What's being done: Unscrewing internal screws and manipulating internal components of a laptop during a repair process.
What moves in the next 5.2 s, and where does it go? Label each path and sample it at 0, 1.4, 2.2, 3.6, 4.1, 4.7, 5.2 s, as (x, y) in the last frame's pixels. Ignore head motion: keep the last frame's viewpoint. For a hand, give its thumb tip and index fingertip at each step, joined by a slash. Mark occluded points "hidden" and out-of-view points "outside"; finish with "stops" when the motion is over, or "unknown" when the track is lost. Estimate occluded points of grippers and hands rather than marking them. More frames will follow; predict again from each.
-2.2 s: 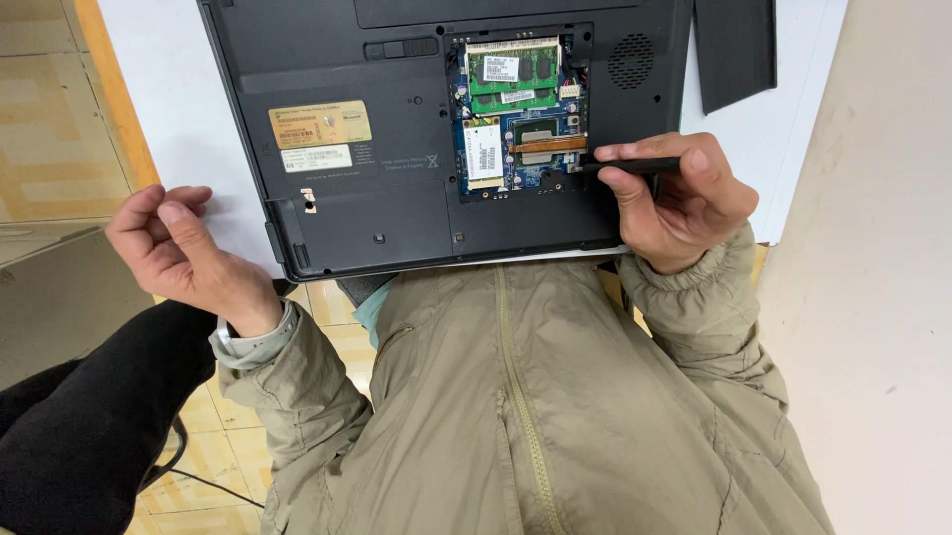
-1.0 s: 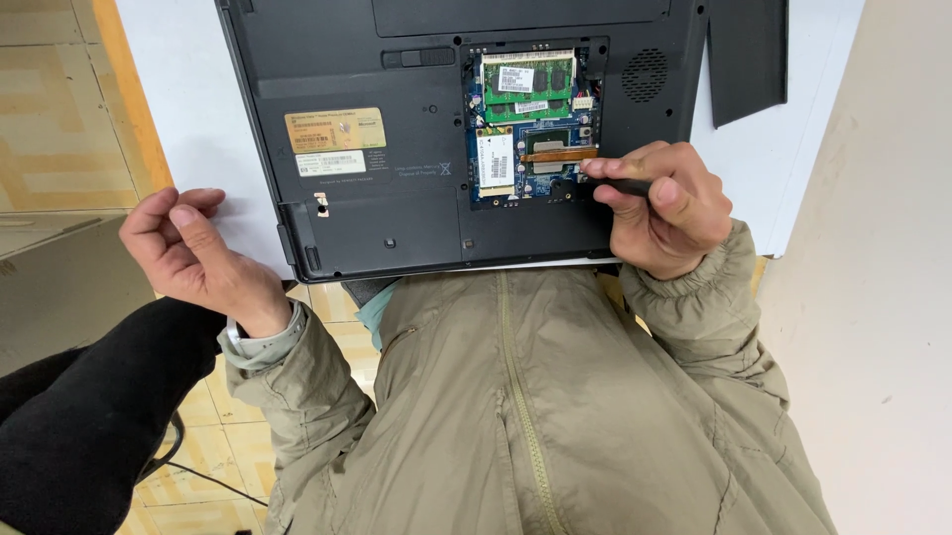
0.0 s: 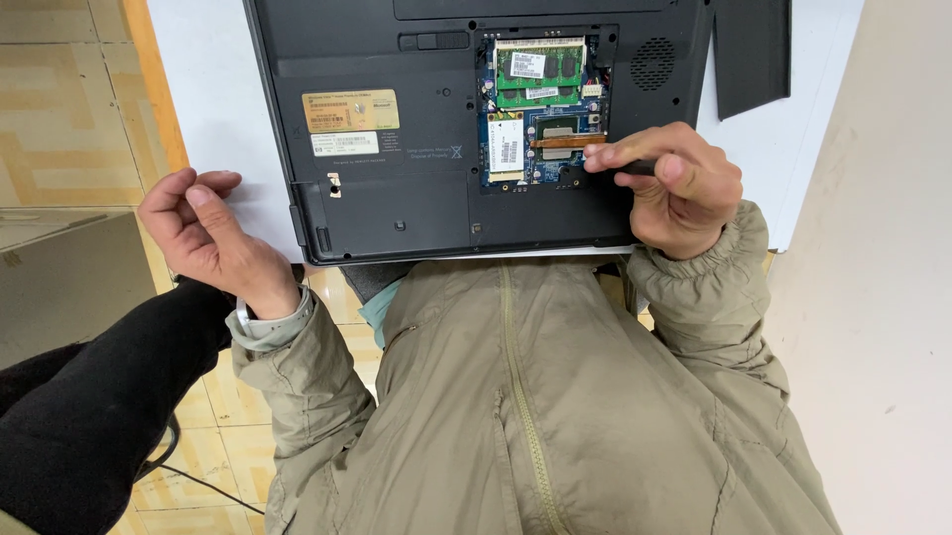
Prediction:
black precision screwdriver: (640, 168) (644, 170) (650, 162) (671, 286) (788, 170) (763, 149) (775, 127)
small silver screwdriver bit: hidden hidden hidden (588, 302) hidden hidden outside
left hand: (191, 189)/(193, 176) (189, 187)/(190, 177) (190, 187)/(195, 174) (559, 301)/(586, 306) (518, 289)/(525, 282) outside/(352, 24) outside
right hand: (638, 152)/(670, 158) (630, 170)/(674, 154) (638, 163)/(692, 148) (628, 287)/(738, 278) (782, 152)/(869, 168) (747, 138)/(824, 124) (748, 117)/(839, 102)

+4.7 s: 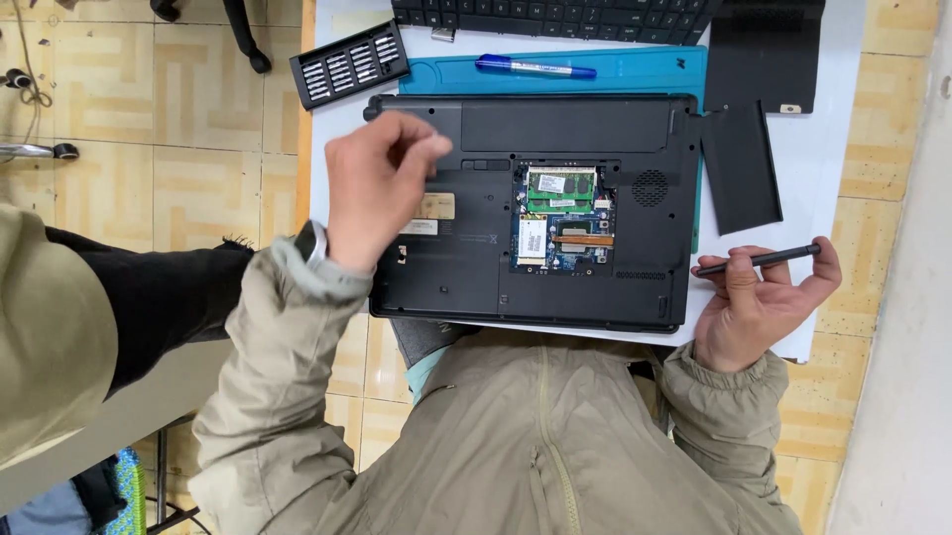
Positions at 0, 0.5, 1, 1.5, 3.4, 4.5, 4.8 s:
black precision screwdriver: (759, 260) (779, 213) (788, 200) (747, 238) (688, 174) stops
left hand: (446, 140)/(435, 154) (586, 58)/(589, 66) (598, 68)/(589, 52) (355, 259)/(349, 244) (425, 219)/(440, 207) (358, 235)/(350, 226) (359, 239)/(352, 233)
right hand: (741, 249)/(810, 243) (738, 233)/(816, 226) (735, 237)/(814, 229) (727, 240)/(799, 226) (687, 228)/(683, 221) (591, 206)/(599, 212) (580, 198)/(592, 207)

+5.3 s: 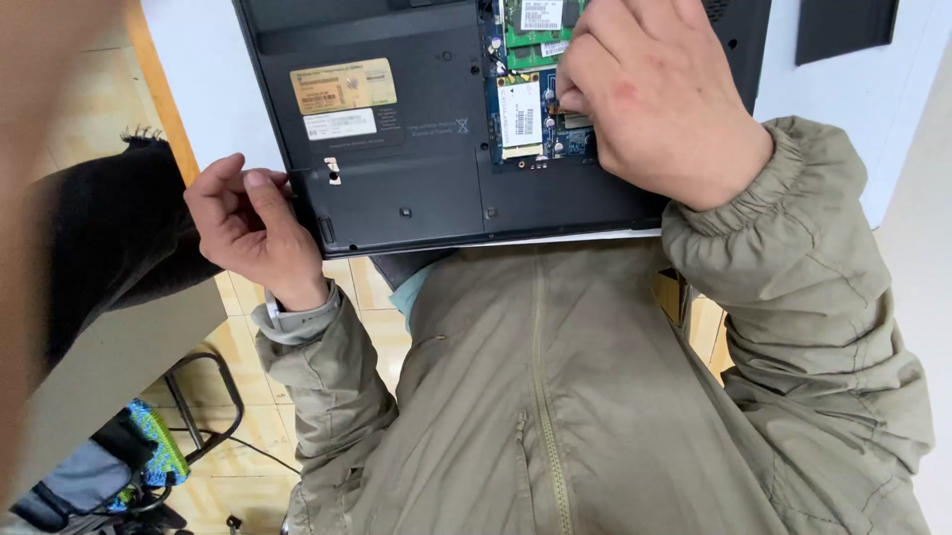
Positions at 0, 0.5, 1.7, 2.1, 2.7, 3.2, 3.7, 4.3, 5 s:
left hand: (244, 176)/(240, 164) (240, 174)/(236, 162) (246, 168)/(239, 159) (247, 165)/(240, 156) (251, 161)/(243, 151) (249, 160)/(241, 152) (245, 174)/(235, 159) (242, 169)/(224, 158) (242, 163)/(224, 152)
right hand: (573, 60)/(590, 83) (568, 75)/(561, 97) (596, 131)/(603, 143) (645, 110)/(605, 131) (642, 77)/(595, 122) (644, 113)/(612, 115) (832, 152)/(827, 138) (648, 86)/(642, 68) (607, 48)/(608, 46)

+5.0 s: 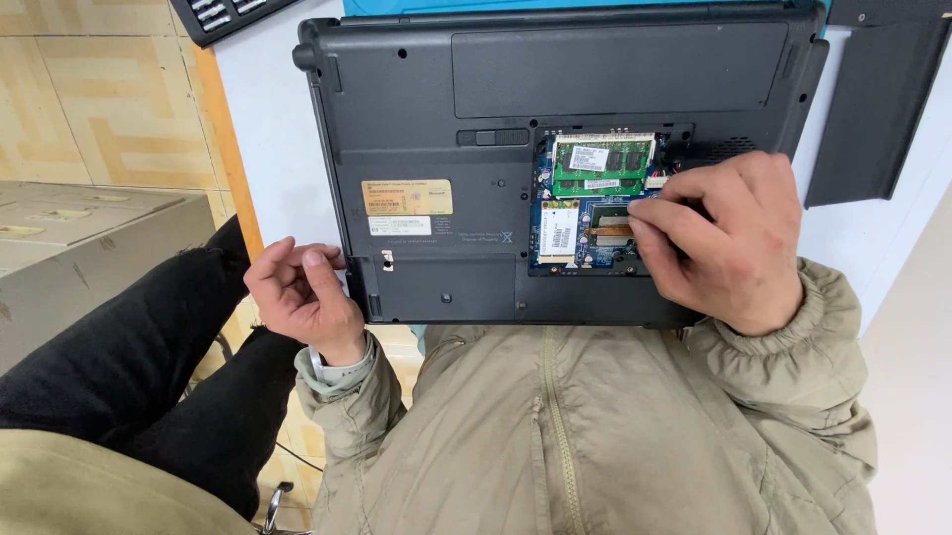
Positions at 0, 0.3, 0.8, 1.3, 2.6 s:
left hand: (306, 254)/(292, 244) (310, 248)/(293, 239) (513, 204)/(544, 203) (512, 204)/(536, 208) (379, 280)/(348, 238)
right hand: (641, 206)/(642, 205) (723, 223)/(722, 227) (801, 258)/(808, 252) (794, 255)/(805, 244) (769, 230)/(767, 218)

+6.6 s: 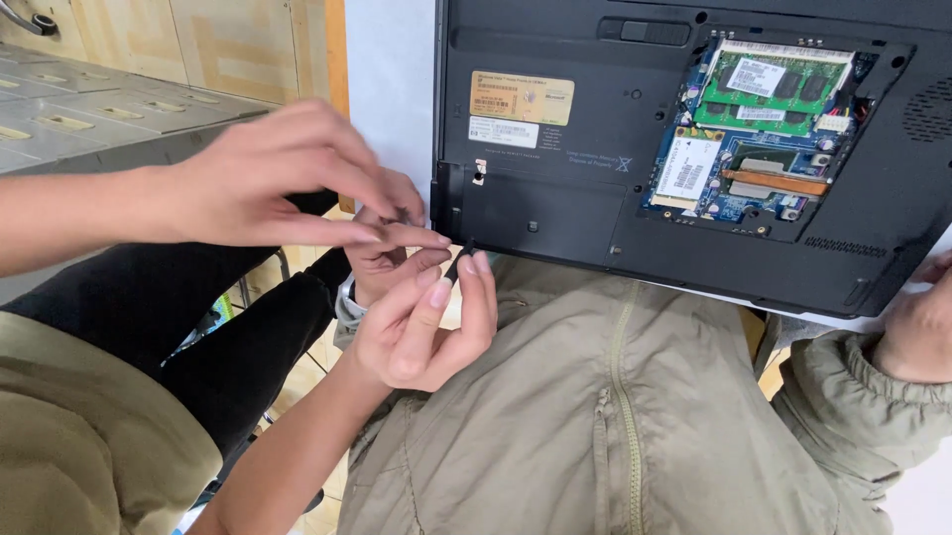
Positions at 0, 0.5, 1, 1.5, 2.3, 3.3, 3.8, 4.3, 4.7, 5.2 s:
black precision screwdriver: (457, 267) hidden hidden hidden hidden (436, 284) (429, 279) (433, 285) stops
left hand: (432, 274)/(454, 263) (435, 282)/(461, 293) (427, 380)/(426, 345) (391, 230)/(401, 192) (395, 323)/(381, 339) (467, 267)/(447, 238) (454, 268)/(436, 243) stops

